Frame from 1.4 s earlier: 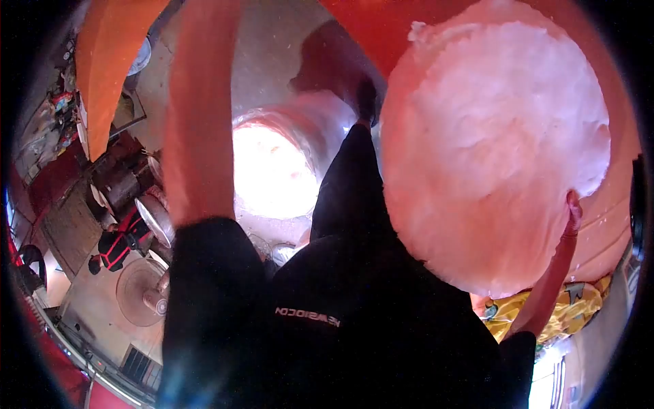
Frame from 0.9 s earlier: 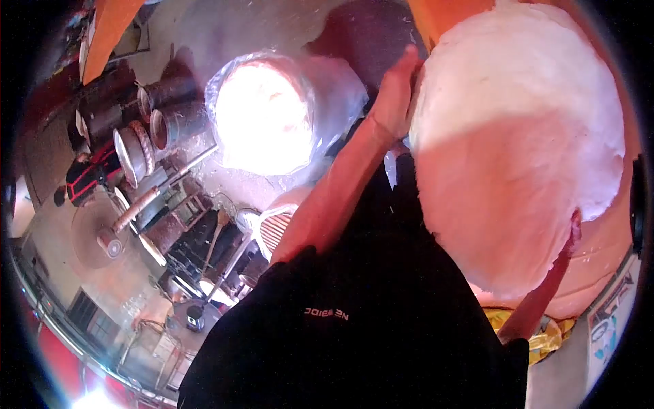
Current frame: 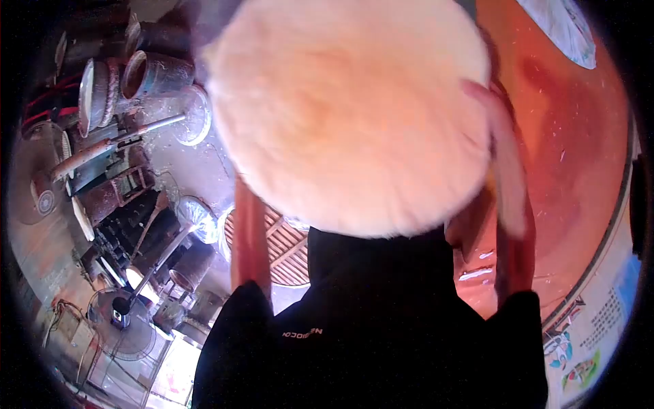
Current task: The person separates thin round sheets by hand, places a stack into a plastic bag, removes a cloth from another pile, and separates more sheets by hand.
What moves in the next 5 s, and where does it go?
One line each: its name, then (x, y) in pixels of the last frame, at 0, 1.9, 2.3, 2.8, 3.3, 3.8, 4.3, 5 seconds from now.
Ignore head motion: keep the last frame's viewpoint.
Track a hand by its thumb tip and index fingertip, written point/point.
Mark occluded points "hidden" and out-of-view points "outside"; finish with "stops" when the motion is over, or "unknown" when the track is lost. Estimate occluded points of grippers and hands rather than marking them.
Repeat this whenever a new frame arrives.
thick stack of round white sheets: (349, 107) (277, 84) stops
clear plastic bag: hidden (333, 140) (341, 135) (347, 140) (327, 154) (334, 153) (334, 152) (262, 136)
left hand: (252, 132)/(268, 123) (292, 154)/(296, 149) (313, 149)/(320, 151) (334, 149)/(342, 154) (334, 155)/(340, 158) (326, 145)/(331, 148) (294, 154)/(287, 164) (253, 158)/(253, 159)
right hand: (463, 80)/(454, 71) (360, 100)/(360, 98) (360, 109)/(366, 103) (358, 129)/(358, 118) (345, 134)/(355, 127) (334, 122)/(350, 117) (360, 68)/(367, 55) (335, 13)/(336, 15)

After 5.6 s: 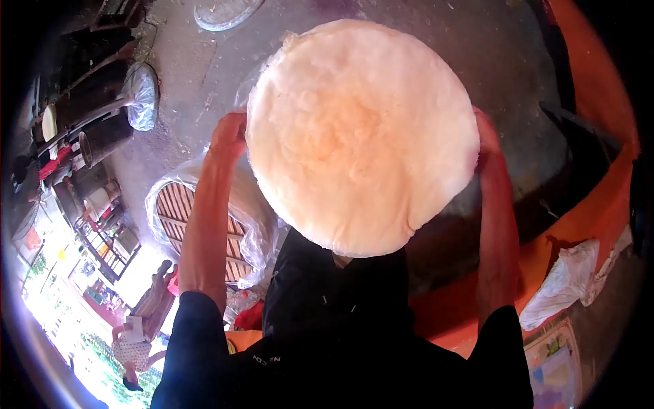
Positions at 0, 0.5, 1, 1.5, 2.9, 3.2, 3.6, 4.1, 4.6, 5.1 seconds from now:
clear plastic bag: (245, 94) (281, 58) (355, 130) (370, 127) (369, 140) (366, 142) (365, 148) (370, 168) (352, 162) (357, 147)
left hand: (252, 111)/(260, 110) (271, 56)/(271, 47) (264, 46)/(268, 39) (247, 76)/(278, 82) (275, 189)/(274, 183) (279, 204)/(276, 201) (297, 218)/(297, 216) (362, 239)/(357, 219) (265, 221)/(266, 214) (237, 137)/(240, 135)
right hand: (461, 104)/(451, 105) (435, 67)/(436, 61) (460, 58)/(463, 54) (478, 140)/(461, 125) (462, 173)/(462, 169) (441, 194)/(448, 182) (422, 214)/(434, 201) (407, 258)/(417, 230) (454, 220)/(463, 203) (480, 141)/(481, 138)

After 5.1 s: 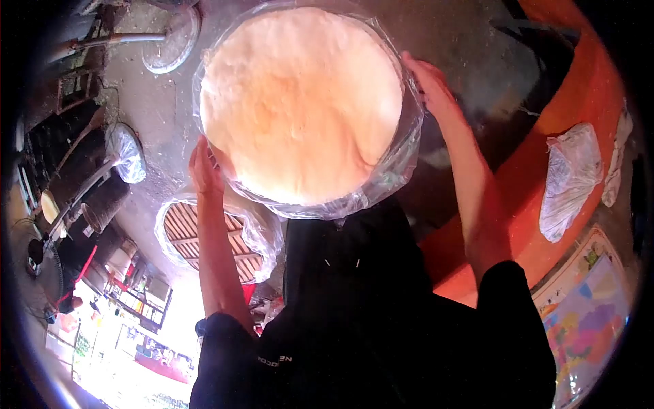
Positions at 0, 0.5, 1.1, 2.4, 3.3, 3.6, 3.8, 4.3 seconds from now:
clear plastic bag: (310, 115) (316, 113) (307, 111) (286, 167) stops
white printed cloth: (570, 178) (570, 178) (579, 183) (393, 105) (275, 131) stops
left hand: (205, 142)/(208, 140) (199, 154)/(204, 152) (219, 178)/(228, 182) (299, 199)/(323, 205) (282, 313)/(283, 308) (293, 341)/(293, 340) (301, 356)/(299, 359) (315, 360)/(316, 366)
right hand: (406, 61)/(412, 61) (423, 88)/(420, 89) (569, 168)/(566, 163) (467, 207)/(464, 194) (395, 137)/(392, 135) (381, 160)/(382, 167) (336, 187)/(344, 189) (264, 205)/(272, 194)

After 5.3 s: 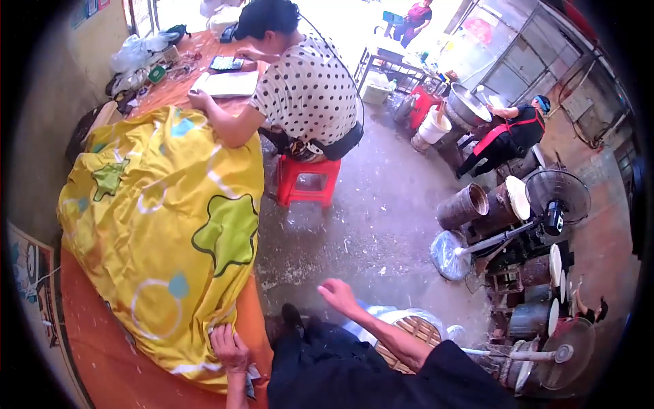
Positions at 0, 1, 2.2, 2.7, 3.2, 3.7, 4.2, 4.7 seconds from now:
yellow patterned cloth: (163, 235) (165, 226) (91, 231) (67, 161) (102, 115) stops
thin stack of round white sheets: hidden hidden (122, 186) (122, 186) (122, 186) (126, 191) (127, 192) (133, 197)
left hand: (234, 334)/(228, 326) (224, 321)/(221, 321) (152, 315)/(140, 318) (135, 281)/(130, 284) (166, 267)/(166, 270) (150, 241)/(151, 239) (152, 245)/(154, 242) (144, 240)/(146, 233)
right hand: (319, 289)/(323, 286) (248, 172)/(250, 175) (147, 277)/(113, 262) (78, 105)/(77, 99) (142, 162)/(131, 155) (173, 189)/(162, 190) (159, 176)/(154, 177) (154, 167)/(147, 170)

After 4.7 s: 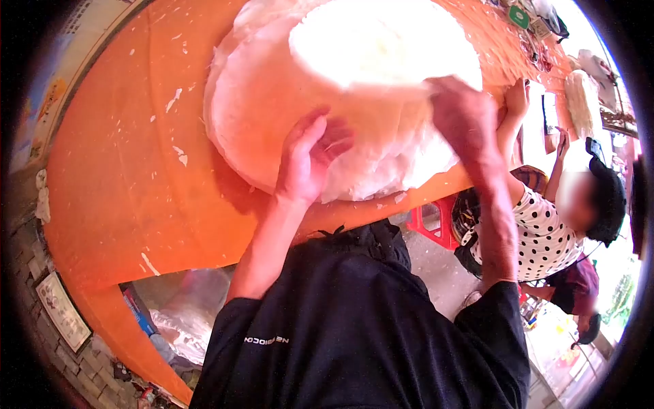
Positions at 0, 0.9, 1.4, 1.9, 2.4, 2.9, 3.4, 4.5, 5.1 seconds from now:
thin stack of round white sheets: (378, 66) (295, 111) (299, 111) (297, 109) (289, 107) (267, 124) (289, 106) (297, 104) (268, 131)
left hand: (315, 123)/(328, 113) (248, 175)/(254, 160) (230, 168)/(247, 148) (252, 164)/(244, 147) (269, 159)/(262, 146) (237, 170)/(256, 148) (266, 160)/(264, 147) (260, 162)/(249, 145) (211, 183)/(204, 162)
right hand: (438, 104)/(430, 87) (340, 155)/(340, 156) (288, 188)/(295, 166) (419, 83)/(424, 70) (373, 92)/(363, 85) (275, 162)/(276, 154) outside (409, 54)/(408, 61) (378, 113)/(378, 118)

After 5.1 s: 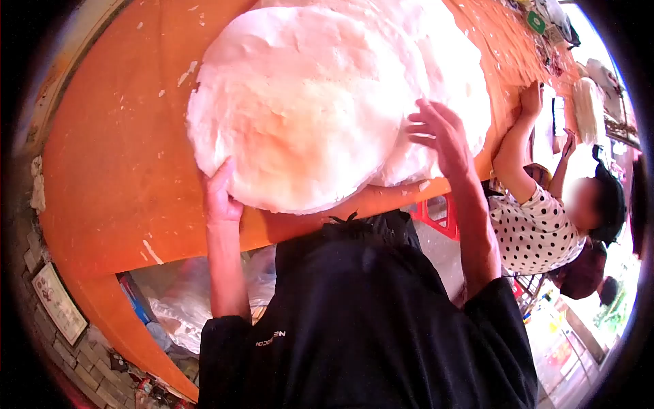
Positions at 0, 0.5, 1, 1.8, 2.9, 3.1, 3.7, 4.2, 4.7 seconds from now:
thin stack of round white sheets: (298, 109) (279, 121) (177, 176) stops
thin stack of round white sheets: hidden hidden (320, 97) (329, 92) (312, 74) (316, 79) (304, 85) (310, 95) (315, 94)
left hand: (233, 162)/(224, 140) (226, 171)/(216, 150) (152, 228)/(146, 217) (285, 180)/(291, 170) (268, 147)/(269, 144) (242, 144)/(255, 126) (265, 144)/(256, 125) (267, 154)/(254, 136) (280, 164)/(266, 143)
right hand: (426, 101)/(416, 106) (359, 110)/(363, 107) (221, 170)/(221, 167) (406, 77)/(410, 79) (381, 50)/(381, 54) (398, 18)/(386, 5) (430, 13)/(431, 21) outside unknown

